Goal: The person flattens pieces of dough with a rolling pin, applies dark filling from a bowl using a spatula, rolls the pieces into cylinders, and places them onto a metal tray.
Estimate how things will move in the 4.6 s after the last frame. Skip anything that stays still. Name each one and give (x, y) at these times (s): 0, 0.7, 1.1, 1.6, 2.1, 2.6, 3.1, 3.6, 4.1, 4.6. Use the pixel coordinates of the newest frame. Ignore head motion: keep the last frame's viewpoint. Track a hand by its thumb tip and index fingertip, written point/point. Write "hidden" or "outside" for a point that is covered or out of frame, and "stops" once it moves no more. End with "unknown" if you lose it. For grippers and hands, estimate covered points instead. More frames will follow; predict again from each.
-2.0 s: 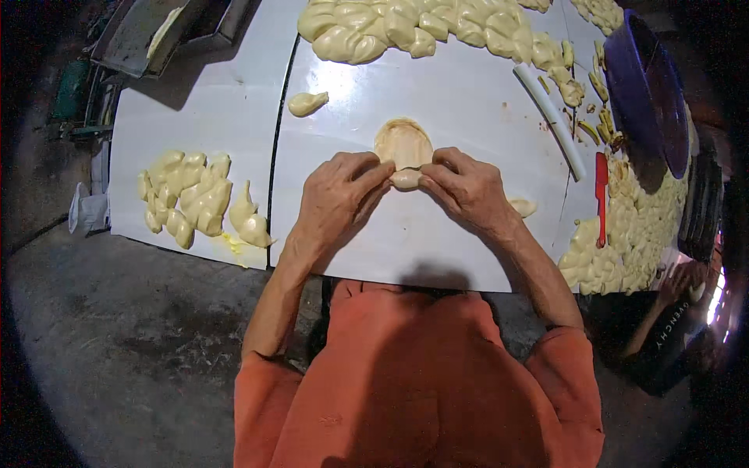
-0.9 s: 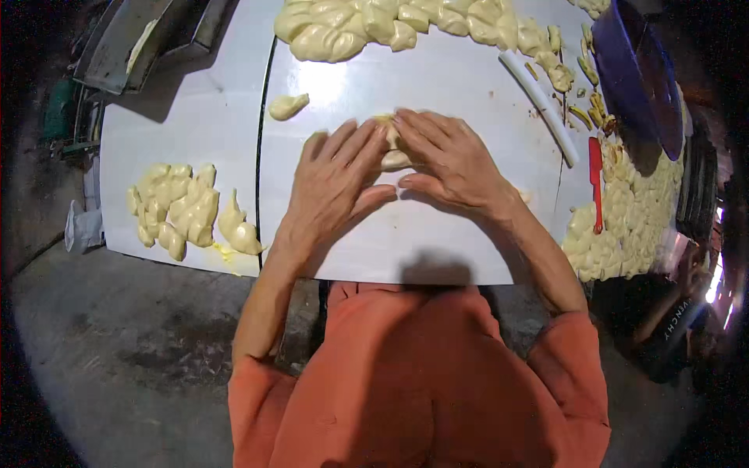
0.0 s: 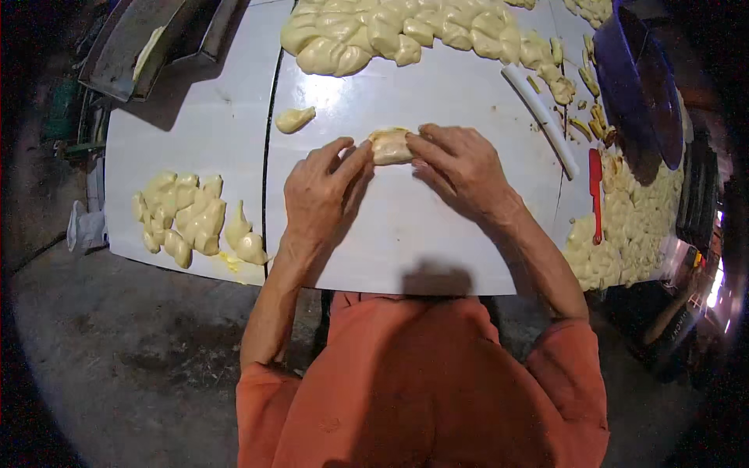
filled dough roll: (391, 146) (388, 138) (390, 134) (503, 172) (497, 177) (497, 177) (496, 174) (499, 173) (500, 178) (203, 73)
filled dough roll: (519, 214) (519, 214) (519, 214) (519, 214) (521, 218) (520, 205) (510, 193) (512, 190) (506, 195) (184, 88)
left hand: (370, 174)/(374, 153) (374, 152)/(370, 129) (374, 144)/(375, 129) (481, 179)/(476, 167) (478, 222)/(486, 205) (483, 208)/(485, 195) (473, 188)/(463, 165) (470, 190)/(469, 167) (463, 190)/(463, 183) (177, 114)/(177, 96)
right hand: (418, 169)/(411, 146) (410, 150)/(404, 122) (407, 143)/(401, 124) (519, 185)/(513, 166) (510, 221)/(511, 198) (515, 207)/(516, 189) (513, 199)/(519, 177) (520, 193)/(519, 168) (521, 190)/(520, 177) (256, 51)/(245, 38)

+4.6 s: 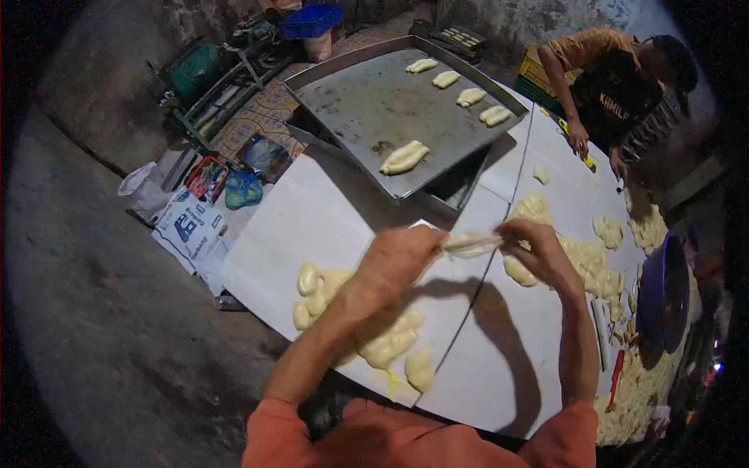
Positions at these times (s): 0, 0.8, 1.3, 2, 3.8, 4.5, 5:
filled dough roll: (472, 240) (389, 131) (384, 129) (377, 125) stops
filled dough roll: (472, 249) (391, 139) (387, 137) (382, 134) stops
pale dough piece: (421, 376) (421, 376) (421, 376) (421, 376) (521, 380) (514, 375) (515, 373)
white rolling pin: (602, 333) (602, 333) (602, 333) (602, 333) (602, 333) (602, 333) (595, 318)
left hand: (440, 255)/(444, 239) (374, 140)/(370, 138) (311, 185)/(302, 152) (313, 352)/(298, 326) (429, 373)/(447, 343) (484, 410)/(501, 374) (482, 404)/(493, 364)
right hand: (503, 248)/(498, 231) (393, 125)/(401, 121) (406, 305)/(404, 282) (518, 394)/(541, 378) (522, 377)/(526, 363) (498, 402)/(518, 366) (594, 342)/(601, 332)

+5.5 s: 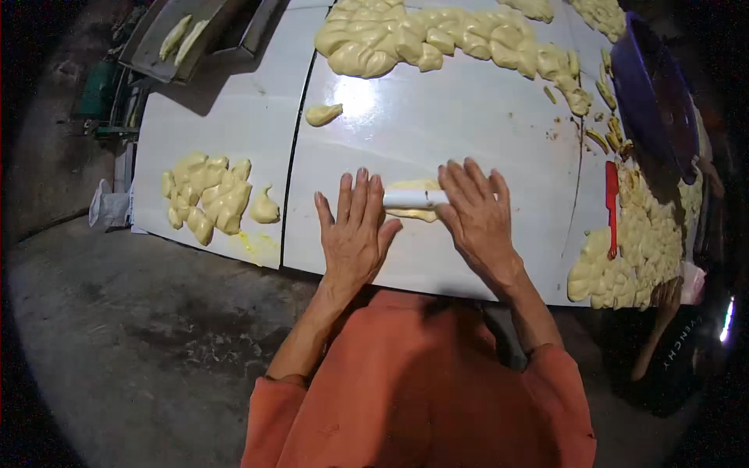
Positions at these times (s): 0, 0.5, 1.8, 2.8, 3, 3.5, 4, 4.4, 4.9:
pale dough piece: (264, 208) (264, 208) (264, 208) (267, 212) (335, 211) (425, 201) (490, 197) (505, 192) (505, 192)
white rolling pin: (413, 199) (407, 128) (419, 157) (475, 112) (475, 112) (475, 112) (481, 118) (498, 154) (498, 162)
left hand: (399, 224)/(377, 176) (399, 105)/(392, 64) (393, 120)/(376, 84) (226, 206)/(221, 193) (240, 206)/(235, 189) (494, 251)/(501, 203) (492, 250)/(498, 201) (488, 232)/(488, 179) (489, 115)/(475, 78)
right hand: (439, 209)/(444, 172) (428, 121)/(429, 87) (442, 120)/(451, 89) (274, 220)/(277, 201) (341, 213)/(343, 197) (496, 217)/(502, 175) (502, 193)/(513, 156) (527, 181)/(525, 154) (516, 117)/(529, 90)

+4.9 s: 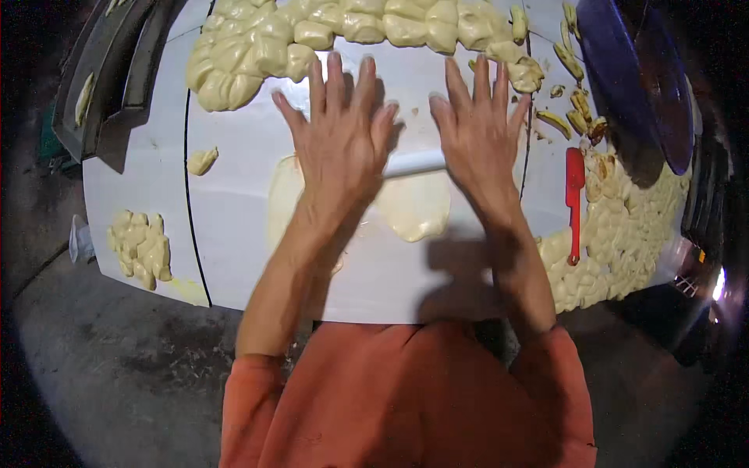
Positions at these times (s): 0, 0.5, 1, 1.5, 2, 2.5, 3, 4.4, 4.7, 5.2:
white rolling pin: (412, 164) (416, 194) (422, 260) (410, 136) (495, 145) stops
red spatula: (573, 201) (573, 201) (573, 201) (573, 201) (574, 185) (662, 175) (630, 85) (455, 223) (446, 250) (474, 249)
left hand: (389, 109)/(366, 65) (411, 165)/(402, 101) (409, 264)/(398, 221) (394, 97)/(377, 53) (388, 212)/(374, 159) (294, 245)/(259, 216) (287, 253)/(247, 236) (307, 253)/(271, 229) (312, 253)/(277, 227) (317, 258)/(286, 229)
right hand: (433, 102)/(451, 63) (436, 206)/(435, 165) (444, 259)/(443, 232) (431, 143)/(430, 102) (555, 185)/(576, 171) (656, 189)/(653, 176) (629, 97)/(625, 92) (485, 240)/(492, 224) (472, 264)/(475, 247) (490, 261)/(495, 243)

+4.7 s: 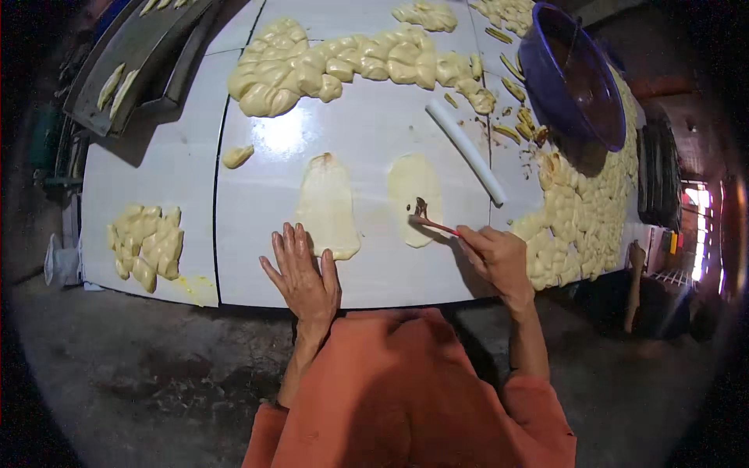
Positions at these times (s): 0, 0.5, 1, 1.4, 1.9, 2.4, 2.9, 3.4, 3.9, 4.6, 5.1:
red spatula: (442, 228) (462, 229) (594, 117) (557, 100) (582, 118) (551, 149) (355, 212) (353, 226) (471, 180) (605, 150) (527, 153)
left hand: (325, 253)/(296, 225) (329, 257)/(303, 229) (297, 259)/(265, 243) (285, 263)/(253, 249) (284, 263)/(255, 247) (309, 251)/(276, 230) (328, 253)/(295, 227) (333, 254)/(298, 227) (322, 256)/(287, 230) (307, 255)/(275, 233) (379, 201)/(378, 180)
right hand: (462, 242)/(462, 229) (475, 241)/(476, 228) (595, 126)/(590, 124) (561, 110)/(560, 106) (583, 117)/(579, 123) (556, 153)/(545, 146) (388, 220)/(382, 207) (380, 234)/(382, 222) (478, 186)/(468, 185) (603, 159)/(605, 158) (524, 168)/(526, 165)

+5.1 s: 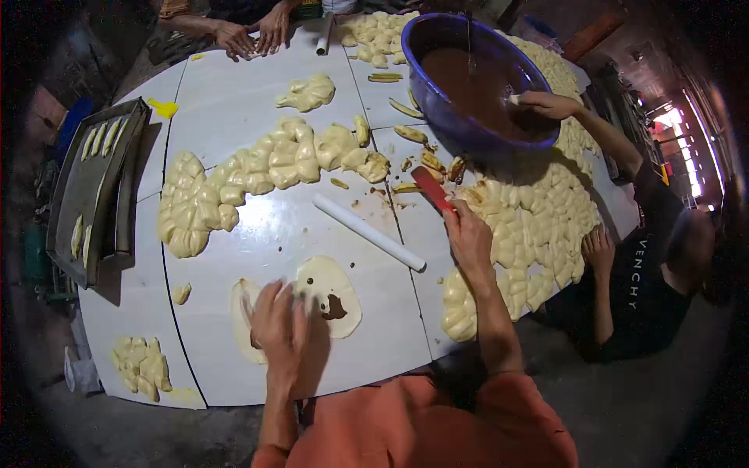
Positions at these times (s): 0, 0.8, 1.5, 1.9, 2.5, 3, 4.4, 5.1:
pale dough piece: (329, 296) (329, 296) (329, 296) (329, 296) (329, 296) (330, 293) (327, 284) (324, 279)
red spatula: (441, 199) (436, 203) (483, 210) stops
banana slice: (405, 188) (369, 251) (334, 311) (329, 317) (330, 318) (330, 318) hidden hidden
banana slice: hidden hidden (418, 188) (417, 193) (259, 343) stops
left hand: (299, 305)/(290, 288) (400, 196)/(395, 195) (331, 318)/(326, 309) (327, 328)/(321, 309) (253, 362)/(245, 353) (327, 353)/(322, 347) (313, 310)/(311, 304) (327, 307)/(321, 300)
right hand: (447, 212)/(452, 206) (445, 213)/(446, 207) (424, 194)/(426, 185) (423, 198)/(428, 188) (276, 342)/(275, 331) (356, 335)/(355, 321) (364, 291)/(358, 283) (350, 289)/(352, 282)

